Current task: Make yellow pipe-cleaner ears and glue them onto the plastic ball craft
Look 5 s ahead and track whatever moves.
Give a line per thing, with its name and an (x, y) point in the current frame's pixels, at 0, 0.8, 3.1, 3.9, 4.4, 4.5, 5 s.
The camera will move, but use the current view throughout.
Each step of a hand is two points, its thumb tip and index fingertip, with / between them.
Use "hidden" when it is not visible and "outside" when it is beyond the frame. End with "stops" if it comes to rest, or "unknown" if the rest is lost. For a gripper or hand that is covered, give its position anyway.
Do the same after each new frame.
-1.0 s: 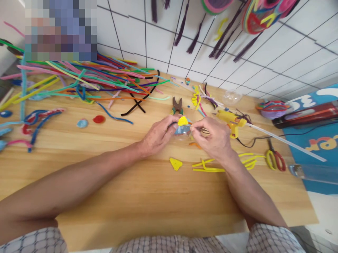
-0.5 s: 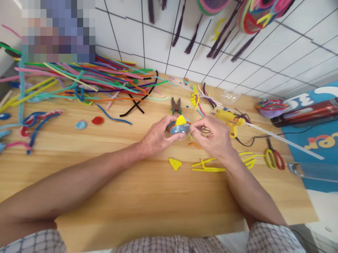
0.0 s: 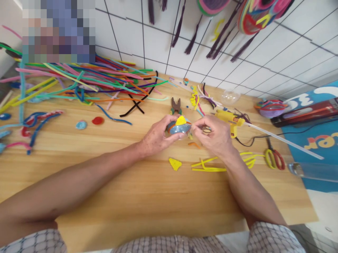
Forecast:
blue plastic ball craft with yellow ear: (180, 129) (181, 129) (201, 147) (180, 128) stops
yellow triangular pipe-cleaner ear: (175, 164) (175, 164) (175, 164) (175, 163) (198, 144) (202, 140) (193, 115)
small metal scissors: (203, 129) (232, 154) hidden (230, 186) hidden hidden hidden
left hand: (184, 136)/(180, 121) (182, 132)/(178, 118) (267, 231)/(253, 196) (185, 139)/(182, 112) (182, 139)/(181, 120) (182, 141)/(182, 119) (182, 137)/(178, 119)
right hand: (197, 127)/(194, 131) (223, 152)/(219, 152) (221, 197)/(217, 193) (173, 163)/(176, 164) (198, 146)/(198, 147) (200, 142)/(201, 143) (191, 115)/(196, 120)

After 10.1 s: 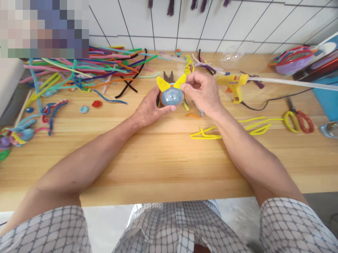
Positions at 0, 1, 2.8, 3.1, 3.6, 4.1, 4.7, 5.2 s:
yellow triangular pipe-cleaner ear: (180, 82) (180, 82) (193, 69) (195, 109) (190, 133) (184, 131) (179, 123) (179, 121)
yellow hot glue gun: (233, 82) (233, 82) (233, 82) (233, 82) (233, 82) (233, 82) (248, 75) (224, 109)
left hand: (177, 110)/(169, 89) (177, 110)/(169, 89) (179, 110)/(170, 89) (170, 100)/(159, 80) (204, 144)/(189, 138) (194, 137)/(185, 134) (184, 126)/(179, 128) (182, 122)/(178, 124)
right hand: (177, 82)/(187, 88) (174, 83)/(187, 88) (187, 72)/(196, 79) (191, 112)/(198, 109) (197, 134)/(198, 129) (235, 104)/(238, 102) (241, 89)/(243, 83) (211, 118)/(220, 119)

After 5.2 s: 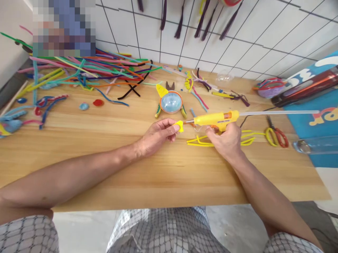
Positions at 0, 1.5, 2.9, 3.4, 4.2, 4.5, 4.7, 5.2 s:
right hand: (206, 127)/(214, 129) (208, 129)/(214, 134) (209, 129)/(219, 137) stops

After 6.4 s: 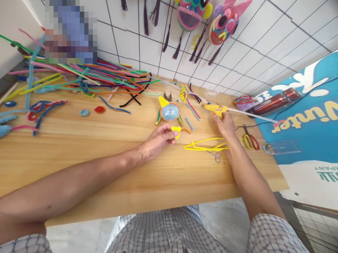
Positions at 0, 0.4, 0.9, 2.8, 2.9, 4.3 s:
yellow triangular pipe-cleaner ear: (176, 131) (177, 132) (178, 133) (180, 102) stops
left hand: (184, 134)/(173, 133) (184, 133)/(172, 135) (183, 135)/(174, 137) (173, 120)/(168, 107) (173, 119)/(168, 107) (174, 121)/(169, 108)
right hand: (215, 117)/(218, 115) (198, 134)/(197, 130) (183, 134)/(180, 136) (178, 99)/(182, 102) (178, 99)/(182, 101) (175, 101)/(181, 102)

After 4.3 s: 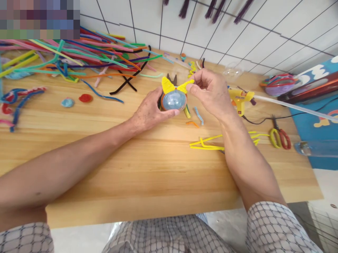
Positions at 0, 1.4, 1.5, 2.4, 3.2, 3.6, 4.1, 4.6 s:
blue plastic ball craft with yellow ear: (174, 100) (175, 101) (175, 101) (175, 101) (172, 92) stops
yellow triangular pipe-cleaner ear: (185, 86) (186, 87) (186, 88) (187, 88) (191, 92) (186, 93) (191, 95) (192, 96)
left hand: (179, 113)/(172, 95) (177, 113)/(173, 96) (177, 112)/(173, 95) (178, 113)/(175, 96) (174, 109)/(172, 84) (173, 111)/(171, 84) (173, 109)/(170, 83) (172, 110)/(170, 81)
right hand: (179, 85)/(188, 86) (183, 88)/(188, 90) (181, 88)/(188, 90) (182, 89)/(189, 91) (184, 95)/(184, 95) (186, 94)/(183, 98) (191, 97)/(185, 89) (195, 97)/(187, 95)

